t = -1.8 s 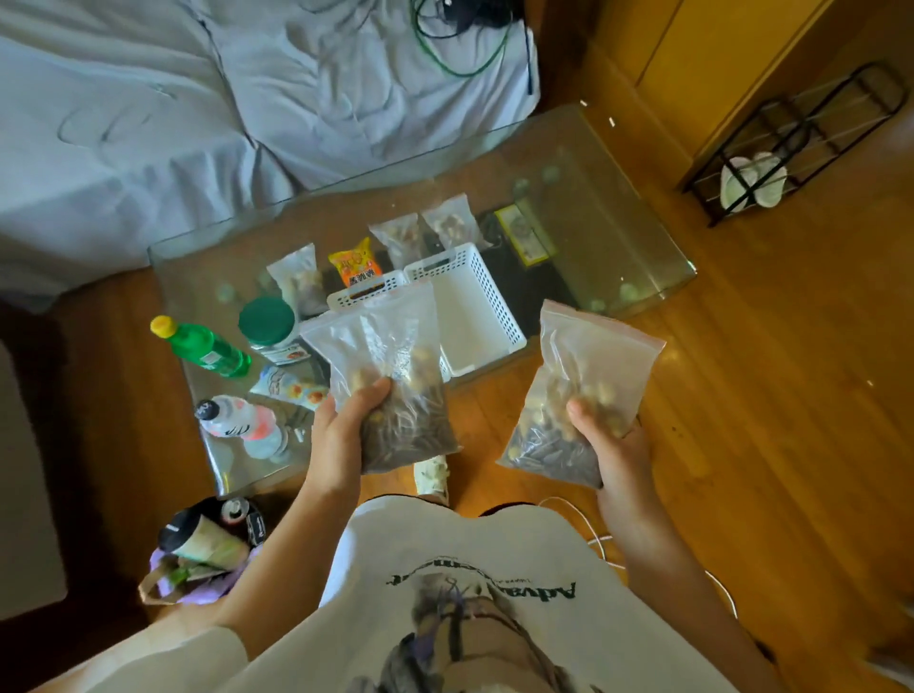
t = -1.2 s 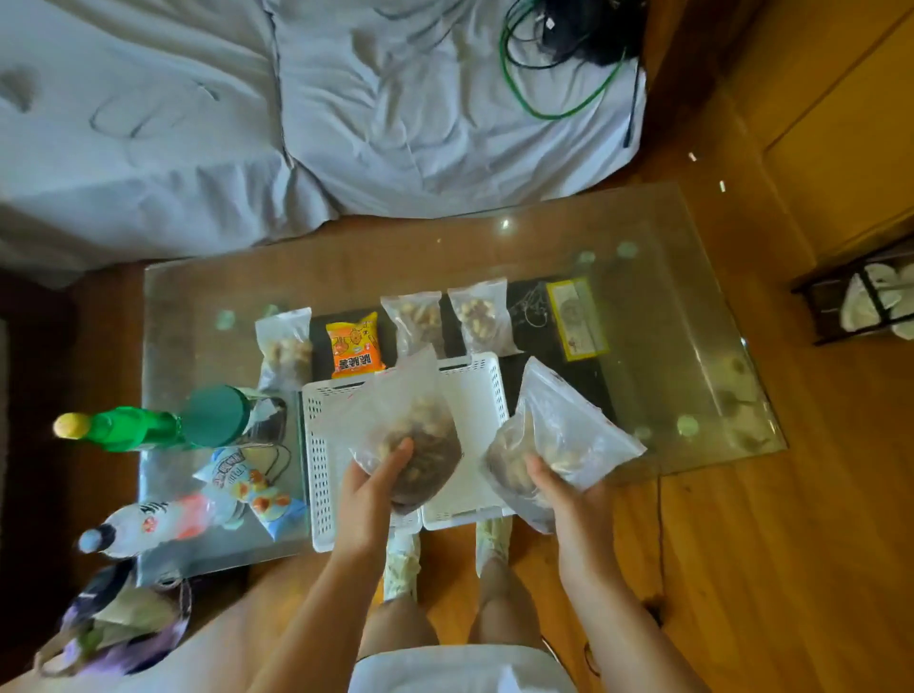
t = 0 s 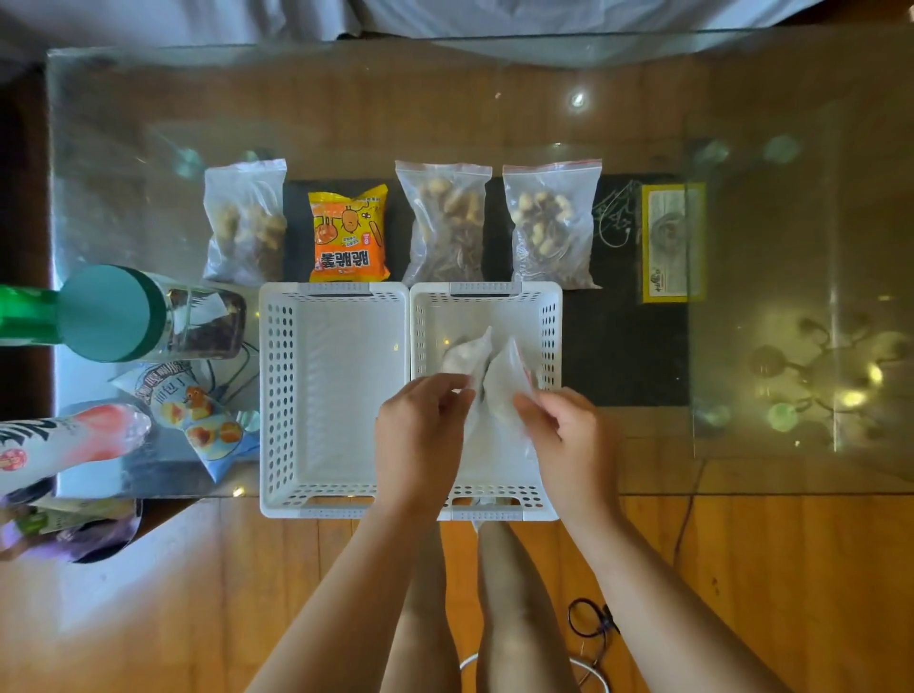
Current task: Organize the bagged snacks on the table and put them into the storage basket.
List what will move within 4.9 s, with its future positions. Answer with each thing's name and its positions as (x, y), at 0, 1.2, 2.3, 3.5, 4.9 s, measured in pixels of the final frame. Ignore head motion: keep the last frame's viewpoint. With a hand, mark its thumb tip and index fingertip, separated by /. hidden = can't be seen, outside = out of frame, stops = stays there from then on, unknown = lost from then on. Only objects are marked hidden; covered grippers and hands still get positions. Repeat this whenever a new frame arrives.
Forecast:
clear zip bag of nuts and seeds: (466, 369) (455, 372) (477, 314) (463, 292) (463, 292)
clear zip bag of nuts and seeds: (510, 383) (523, 388) (445, 371) (457, 355) (457, 355)
clear zip bag of nuts and seeds: (444, 221) (444, 221) (444, 221) (444, 221) (471, 210)
clear zip bag of nuts and seeds: (551, 224) (551, 224) (551, 224) (551, 224) (569, 237)
left hand: (460, 390)/(466, 380) (455, 402)/(441, 404) (469, 294)/(479, 282) (449, 183)/(459, 156) (469, 196)/(465, 195)
right hand: (515, 398)/(511, 406) (528, 407)/(541, 391) (458, 357)/(450, 355) (539, 192)/(528, 178) (573, 230)/(566, 222)

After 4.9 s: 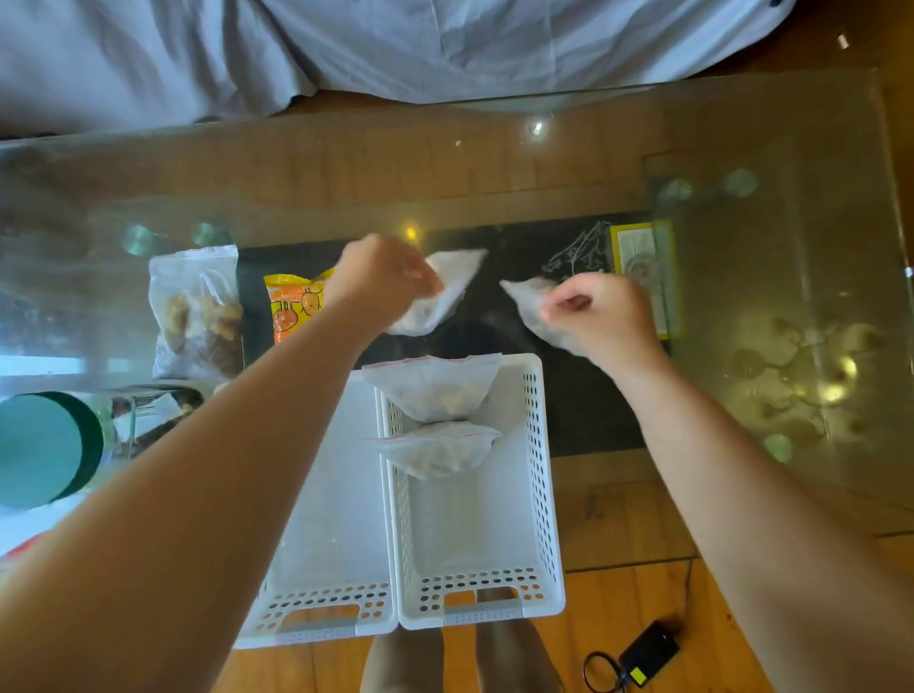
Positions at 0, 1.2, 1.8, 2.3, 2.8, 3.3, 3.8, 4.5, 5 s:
clear zip bag of nuts and seeds: (438, 290) (414, 273) (489, 520) (504, 647) (490, 584) (475, 564) (461, 567) (467, 560) (467, 560)
clear zip bag of nuts and seeds: (544, 312) (575, 294) (643, 471) (521, 563) (438, 527) (442, 506) (452, 504) stops
left hand: (434, 279)/(430, 276) (382, 256)/(383, 281) (435, 530)/(489, 467) outside/(489, 649) (450, 583)/(480, 564) (415, 564)/(415, 551) (400, 561)/(406, 549) (194, 608)/(206, 560) (91, 453)/(4, 384)
right hand: (547, 305)/(539, 299) (606, 281)/(629, 317) (696, 499)/(661, 457) (544, 598)/(534, 578) (440, 525)/(465, 557) (452, 497)/(474, 512) (436, 546)/(428, 486) (429, 552)/(372, 471) (280, 379)/(264, 330)

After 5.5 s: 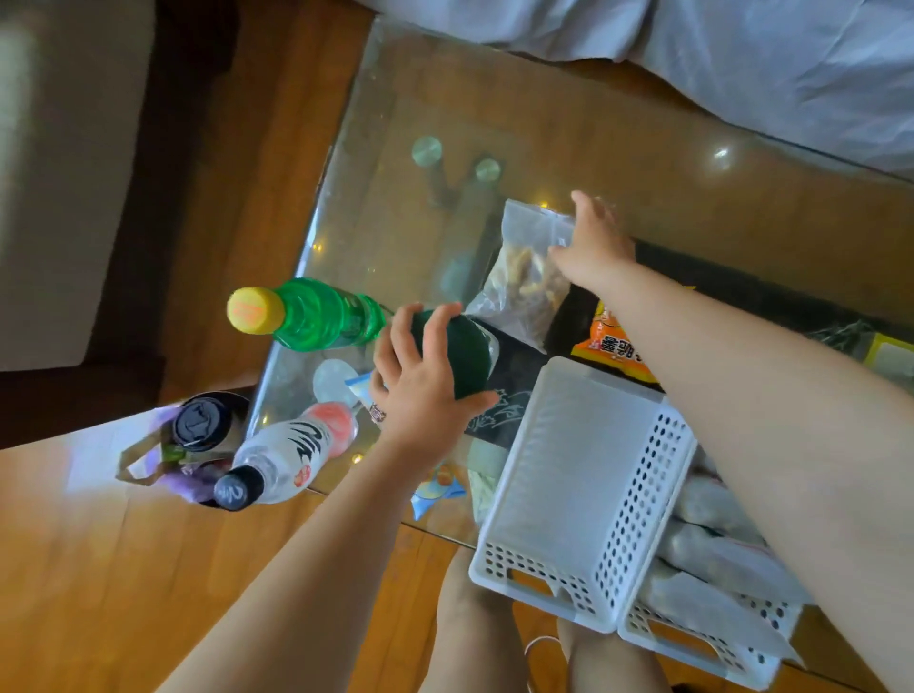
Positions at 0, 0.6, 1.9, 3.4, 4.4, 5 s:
clear zip bag of nuts and seeds: (524, 272) (528, 265) outside (879, 635) (842, 596) (842, 596)
left hand: (489, 393)/(456, 305) (481, 389)/(444, 303) (814, 634)/(852, 590) (739, 582)/(770, 546) (783, 607)/(809, 588) (550, 550)/(566, 523)
right hand: (556, 243)/(575, 192) (594, 267)/(571, 265) outside (904, 635)/(912, 651) (883, 615)/(903, 606) (855, 633)/(877, 563)

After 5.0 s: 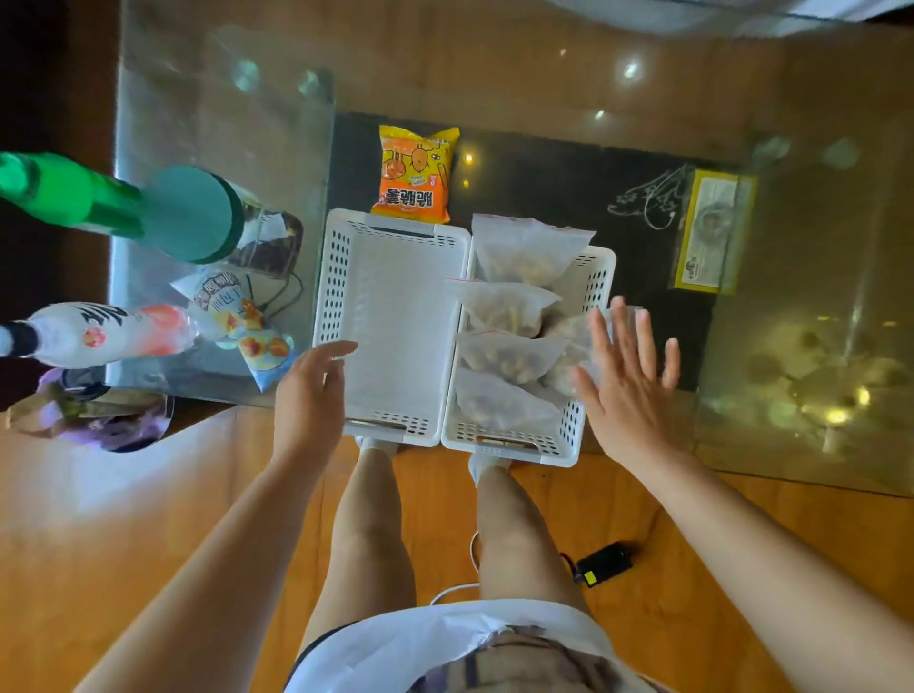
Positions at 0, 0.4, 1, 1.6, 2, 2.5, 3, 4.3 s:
orange and yellow snack packet: (416, 173) (416, 173) (417, 173) (383, 263) (407, 354) (406, 335) (395, 339) (370, 353)
light blue snack packet: (240, 323) (240, 323) (250, 327) (227, 374) (335, 351) (366, 297) (353, 300) (323, 349)
left hand: (333, 363)/(350, 342) (237, 345)/(226, 341) (257, 334)/(256, 347) (228, 403)/(228, 395) (323, 392)/(318, 379) (349, 338)/(347, 331) (346, 379)/(361, 318) (19, 331)/outside
right hand: (575, 364)/(597, 309) (410, 174)/(421, 147) (394, 186)/(450, 161) (358, 287)/(407, 259) (402, 372)/(432, 346) (397, 348)/(423, 326) (384, 367)/(403, 320) (147, 259)/(157, 152)

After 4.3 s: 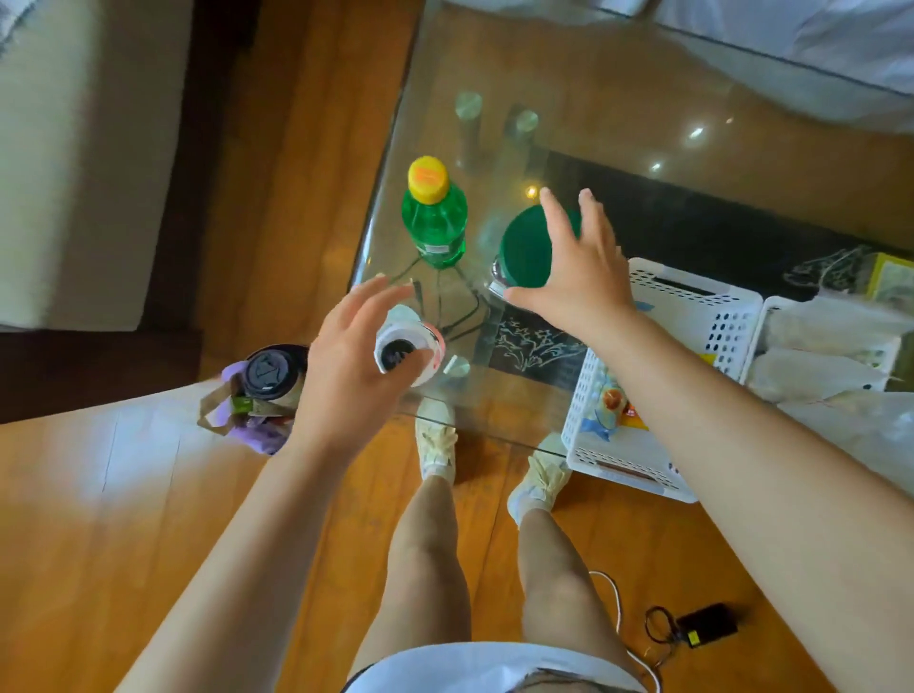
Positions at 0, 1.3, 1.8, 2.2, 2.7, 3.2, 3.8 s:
clear jar with green lid: (533, 254) (523, 373) (534, 380) (534, 380) (534, 380) (534, 380) (553, 371)
green bottle with yellow cap: (434, 219) (434, 219) (430, 215) (523, 236) (609, 296) (611, 303) (609, 305)
white and pink drink bottle: (408, 351) (410, 353) (408, 353) (436, 311) (557, 289) stops
left hand: (421, 350)/(411, 285) (419, 360)/(431, 324) (415, 356)/(426, 341) (444, 299)/(454, 287) (576, 273)/(581, 265) (584, 278)/(580, 259) (558, 386)/(546, 345)
right hand: (504, 288)/(545, 189) (502, 414)/(518, 329) (414, 218)/(411, 155) (543, 242)/(555, 202) (622, 307)/(636, 269) (626, 314)/(637, 274) (622, 316)/(633, 280)

